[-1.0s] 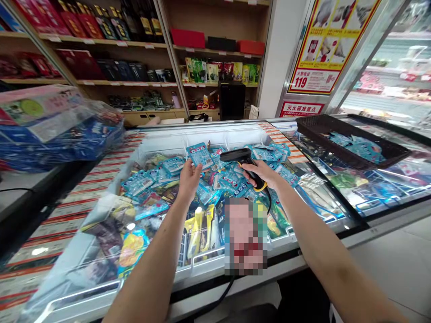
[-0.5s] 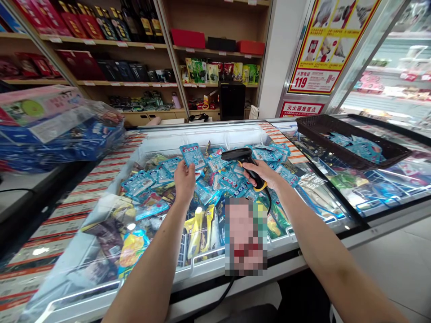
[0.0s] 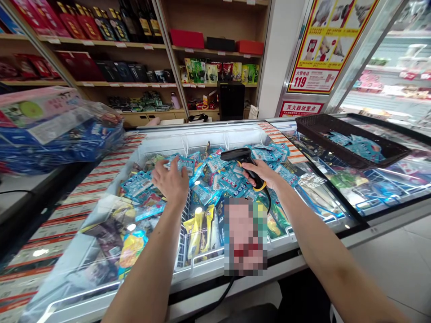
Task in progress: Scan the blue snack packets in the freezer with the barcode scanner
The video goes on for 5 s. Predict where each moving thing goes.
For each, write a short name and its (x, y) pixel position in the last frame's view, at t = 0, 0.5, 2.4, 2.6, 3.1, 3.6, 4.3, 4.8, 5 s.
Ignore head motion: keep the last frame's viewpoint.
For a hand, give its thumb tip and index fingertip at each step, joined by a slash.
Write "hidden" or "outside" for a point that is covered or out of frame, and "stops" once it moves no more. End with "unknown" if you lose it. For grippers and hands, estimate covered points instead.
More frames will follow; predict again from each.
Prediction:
blue snack packet: hidden hidden (198, 159) (196, 159) (197, 158) (197, 158) (184, 163) hidden hidden
left hand: (185, 168)/(180, 159) (198, 170)/(202, 170) (199, 163)/(191, 157) (201, 164)/(190, 157) (203, 167)/(191, 158) (203, 166)/(191, 157) (190, 169)/(178, 153) (195, 171)/(203, 168) (204, 169)/(209, 161)

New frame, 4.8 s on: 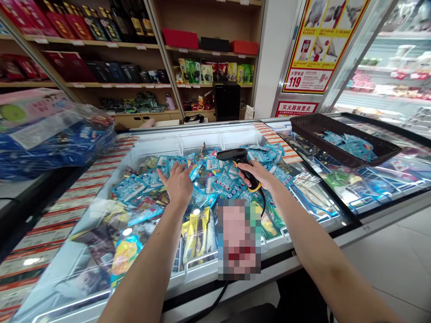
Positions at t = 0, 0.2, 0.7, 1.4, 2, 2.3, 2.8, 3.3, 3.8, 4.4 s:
black and yellow barcode scanner: (240, 162) (241, 161) (242, 160) (241, 160) (240, 162) (239, 163) (238, 163) (243, 161) (247, 157) (254, 153)
blue snack packet: hidden hidden hidden (198, 169) (190, 159) (189, 159) (190, 159) (187, 156) (141, 174) hidden
left hand: (188, 174)/(196, 171) (198, 172)/(203, 164) (211, 166)/(215, 158) (199, 168)/(193, 165) (190, 166)/(186, 166) (190, 165)/(186, 164) (190, 166)/(186, 165) (186, 165)/(181, 163) (164, 174)/(155, 167) (184, 177)/(185, 169)
right hand: (238, 165)/(239, 168) (240, 163)/(240, 167) (240, 162)/(242, 167) (239, 163)/(241, 167) (238, 165)/(238, 168) (237, 166)/(238, 169) (238, 166)/(237, 169) (241, 163)/(241, 168) (247, 157)/(242, 163) (253, 153)/(249, 156)

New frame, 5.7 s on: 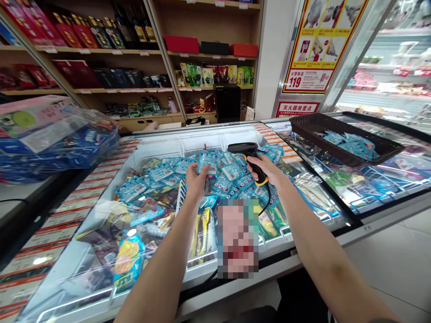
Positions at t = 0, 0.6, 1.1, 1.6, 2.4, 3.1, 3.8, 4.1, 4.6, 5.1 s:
black and yellow barcode scanner: (250, 156) (241, 163) (239, 163) (239, 163) (245, 160) (247, 158) (245, 159) (245, 159) (242, 162) (241, 163)
blue snack packet: (207, 163) (195, 159) (195, 159) (196, 159) (174, 167) (174, 166) (173, 172) stops
blue snack packet: hidden hidden hidden hidden hidden hidden hidden (211, 167) (200, 163) (199, 162)
left hand: (209, 165)/(202, 164) (199, 165)/(190, 162) (200, 165)/(191, 162) (201, 165)/(192, 162) (173, 170)/(167, 161) (181, 175)/(183, 167) (228, 174)/(225, 164) (211, 172)/(208, 167) (205, 167)/(198, 167) (205, 167)/(199, 166)
right hand: (248, 158)/(251, 161) (240, 168)/(241, 170) (239, 169)/(241, 172) (239, 169)/(240, 171) (242, 164)/(244, 167) (245, 160)/(248, 164) (243, 161)/(246, 165) (243, 163)/(246, 167) (241, 167)/(244, 170) (239, 169)/(244, 174)

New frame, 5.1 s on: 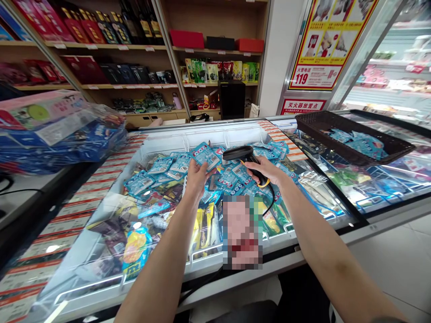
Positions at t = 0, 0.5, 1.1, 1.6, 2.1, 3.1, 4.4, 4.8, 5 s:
blue snack packet: (205, 157) (206, 157) (203, 156) (182, 162) stops
blue snack packet: hidden hidden hidden hidden hidden (219, 170) (208, 164) stops
left hand: (211, 162)/(204, 161) (211, 162)/(205, 162) (209, 160)/(202, 161) (185, 171)/(174, 160) (200, 174)/(204, 167) (224, 176)/(215, 167) (207, 168)/(202, 161) stops

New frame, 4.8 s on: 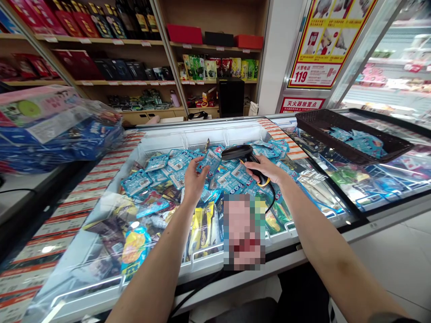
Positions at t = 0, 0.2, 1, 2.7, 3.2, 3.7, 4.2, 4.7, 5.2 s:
blue snack packet: (209, 162) (209, 163) (194, 160) hidden hidden hidden hidden hidden hidden
left hand: (209, 167)/(204, 158) (208, 166)/(204, 158) (203, 171)/(206, 168) (208, 167)/(199, 156) (210, 167)/(201, 158) stops

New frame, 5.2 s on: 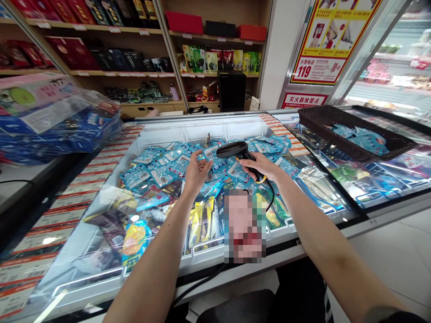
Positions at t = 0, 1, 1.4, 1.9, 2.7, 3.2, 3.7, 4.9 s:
black and yellow barcode scanner: (241, 155) (240, 155) (237, 156) (242, 152) (247, 146) (243, 149) (243, 148) (238, 152)
blue snack packet: (212, 155) (209, 153) (207, 152) (201, 152) hidden hidden hidden hidden
blue snack packet: hidden hidden hidden hidden hidden (205, 165) (198, 147) (197, 149)
left hand: (213, 162)/(204, 152) (210, 161)/(201, 150) (209, 161)/(200, 150) (202, 157)/(189, 148) (212, 165)/(209, 151) (208, 160)/(198, 156) (199, 148)/(188, 144) (200, 156)/(186, 146)
right hand: (240, 162)/(246, 166) (240, 162)/(242, 165) (236, 163)/(240, 166) (242, 152)/(242, 159) (245, 144)/(245, 150) (243, 146)/(243, 155) (241, 147)/(242, 155) (238, 154)/(239, 159)

